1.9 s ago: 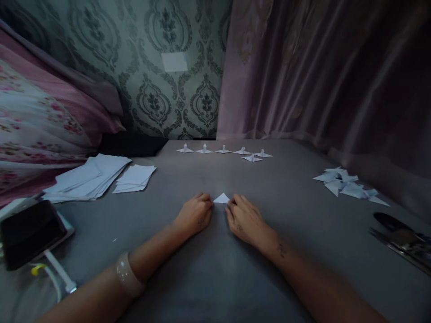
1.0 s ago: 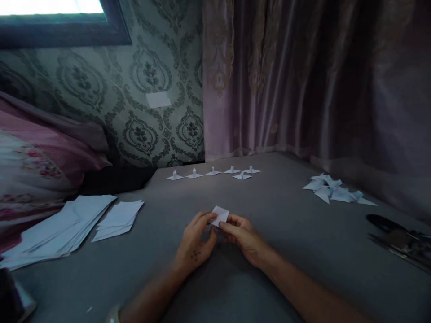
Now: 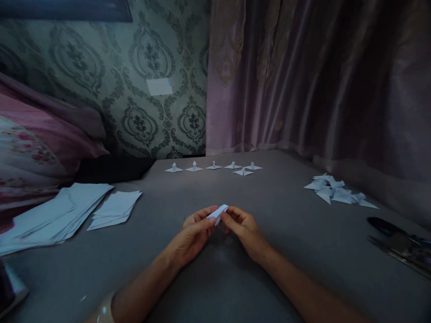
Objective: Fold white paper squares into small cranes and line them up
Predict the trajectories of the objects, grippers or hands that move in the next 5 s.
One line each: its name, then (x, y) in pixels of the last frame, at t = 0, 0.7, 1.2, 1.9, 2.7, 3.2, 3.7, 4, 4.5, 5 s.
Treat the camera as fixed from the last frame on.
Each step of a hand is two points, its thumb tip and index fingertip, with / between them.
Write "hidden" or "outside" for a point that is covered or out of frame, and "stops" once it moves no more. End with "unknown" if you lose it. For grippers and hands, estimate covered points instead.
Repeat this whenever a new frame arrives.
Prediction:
creased white paper square: (218, 214) (202, 211) (210, 220) (211, 226) (205, 215) (205, 214) stops
left hand: (216, 218)/(220, 209) (205, 203)/(205, 213) (206, 209)/(210, 207) (211, 215)/(214, 216) (203, 212)/(201, 205) (212, 231)/(211, 226) (203, 229)/(207, 232) (200, 245)/(212, 227) (208, 228)/(210, 227) (211, 225)/(210, 231)
right hand: (221, 214)/(217, 213) (213, 232)/(209, 234) (217, 219)/(214, 216) (222, 214)/(220, 215) (223, 224)/(213, 214) (225, 230)/(214, 227) (227, 229)/(217, 226) (227, 229)/(219, 225) (224, 229)/(217, 225) (222, 225)/(218, 227)

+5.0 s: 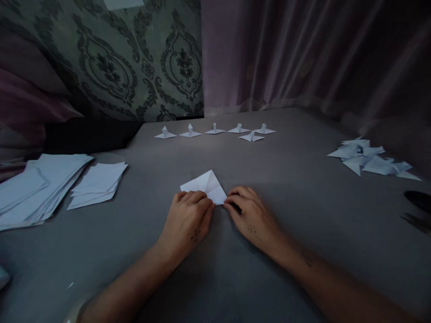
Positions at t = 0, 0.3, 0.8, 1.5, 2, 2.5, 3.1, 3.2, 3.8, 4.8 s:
creased white paper square: (206, 188) (206, 188) (207, 188) (207, 189) (205, 190) (205, 189) (204, 190) (207, 188) (228, 185) (221, 185)
left hand: (213, 205)/(213, 210) (212, 202)/(213, 206) (211, 199)/(213, 202) (211, 200)/(212, 202) (206, 204)/(204, 203) (201, 204)/(201, 204) (201, 203)/(204, 201) (203, 203)/(205, 202) (212, 211)/(213, 205) (208, 198)/(208, 203)
right hand: (228, 204)/(222, 205) (228, 201)/(225, 204) (227, 200)/(225, 204) (234, 198)/(225, 199) (225, 217)/(213, 212) (221, 216)/(210, 206) (218, 212)/(210, 202) (219, 207)/(214, 194) (229, 207)/(221, 206) (225, 194)/(225, 198)

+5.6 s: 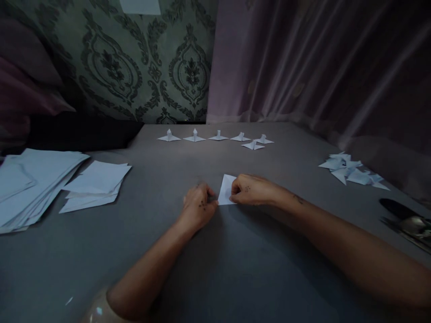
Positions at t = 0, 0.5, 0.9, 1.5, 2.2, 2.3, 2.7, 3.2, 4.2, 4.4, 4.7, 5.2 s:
creased white paper square: (230, 189) (230, 189) (233, 191) (238, 191) (234, 189) (232, 189) (231, 189) (230, 189) (231, 189) (230, 191) (236, 190) (232, 189)
left hand: (215, 201)/(214, 197) (223, 211)/(233, 211) (220, 211)/(234, 210) (209, 207)/(220, 209) (220, 212)/(222, 219) (220, 211)/(222, 217) (219, 205)/(221, 211) (218, 205)/(217, 204) (220, 213)/(233, 208) (222, 213)/(232, 214) (223, 215)/(232, 215) (220, 214)/(236, 204)
right hand: (236, 199)/(236, 202) (237, 202)/(235, 200) (235, 202)/(234, 201) (237, 214)/(231, 215) (236, 200)/(237, 204) (234, 198)/(236, 202) (234, 198)/(235, 202) (233, 198)/(235, 200) (234, 198)/(232, 201) (235, 197)/(231, 199) (261, 196)/(256, 195) (249, 208)/(237, 199)

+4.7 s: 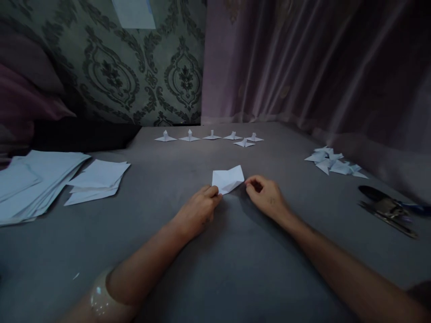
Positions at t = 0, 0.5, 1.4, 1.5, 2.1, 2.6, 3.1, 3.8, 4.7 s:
left hand: (215, 202)/(223, 203) (213, 202)/(227, 193) (212, 197)/(216, 187) (212, 196)/(218, 189) (212, 200)/(217, 197) (204, 196)/(206, 201) (216, 196)/(215, 197) (208, 201)/(210, 202) (202, 195)/(219, 187)
right hand: (249, 184)/(245, 184) (238, 195)/(228, 188) (235, 204)/(225, 192) (235, 204)/(225, 191) (233, 205)/(222, 195) (226, 210)/(218, 196) (240, 196)/(222, 191) (228, 204)/(221, 196) (231, 193)/(215, 179)

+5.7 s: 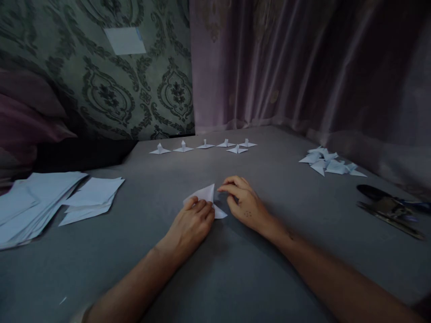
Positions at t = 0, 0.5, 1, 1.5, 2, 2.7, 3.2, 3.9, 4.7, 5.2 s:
left hand: (211, 216)/(213, 213) (213, 219)/(212, 223) (215, 214)/(215, 221) (217, 210)/(213, 220) (217, 209)/(212, 220) (218, 211)/(214, 220) (217, 211)/(214, 220) (218, 211)/(213, 219) (218, 212)/(214, 217) (215, 217)/(209, 215)
right hand: (232, 197)/(217, 192) (230, 220)/(225, 222) (229, 214)/(226, 221) (229, 211)/(226, 216) (236, 207)/(229, 210) (229, 213)/(226, 215) (227, 212)/(226, 217) (234, 213)/(235, 215) (228, 224)/(221, 223) (227, 227)/(219, 223)

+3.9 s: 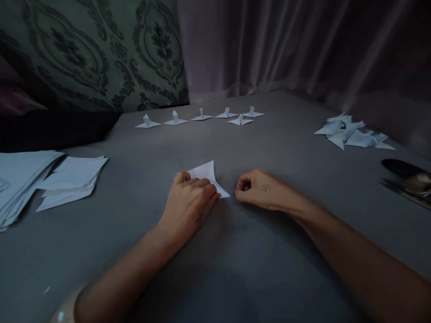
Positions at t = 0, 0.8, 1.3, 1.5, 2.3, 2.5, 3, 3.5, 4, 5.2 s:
creased white paper square: (207, 180) (205, 180) (205, 181) (204, 182) (204, 181) (203, 182) (204, 181) (202, 181) (204, 182) (230, 175)
left hand: (218, 193)/(212, 201) (217, 194)/(213, 199) (214, 199)/(208, 197) (195, 197)/(196, 199) (201, 194)/(196, 204) (200, 191)/(191, 201) (199, 187)/(198, 190) (196, 186)/(196, 192) (197, 191)/(198, 195) (210, 199)/(217, 202)
right hand: (236, 194)/(237, 196) (229, 207)/(221, 206) (228, 212)/(218, 207) (223, 213)/(215, 202) (224, 213)/(218, 207) (224, 213)/(216, 204) (220, 212)/(210, 197) (218, 213)/(208, 198) (217, 214)/(210, 200) (232, 196)/(228, 198)

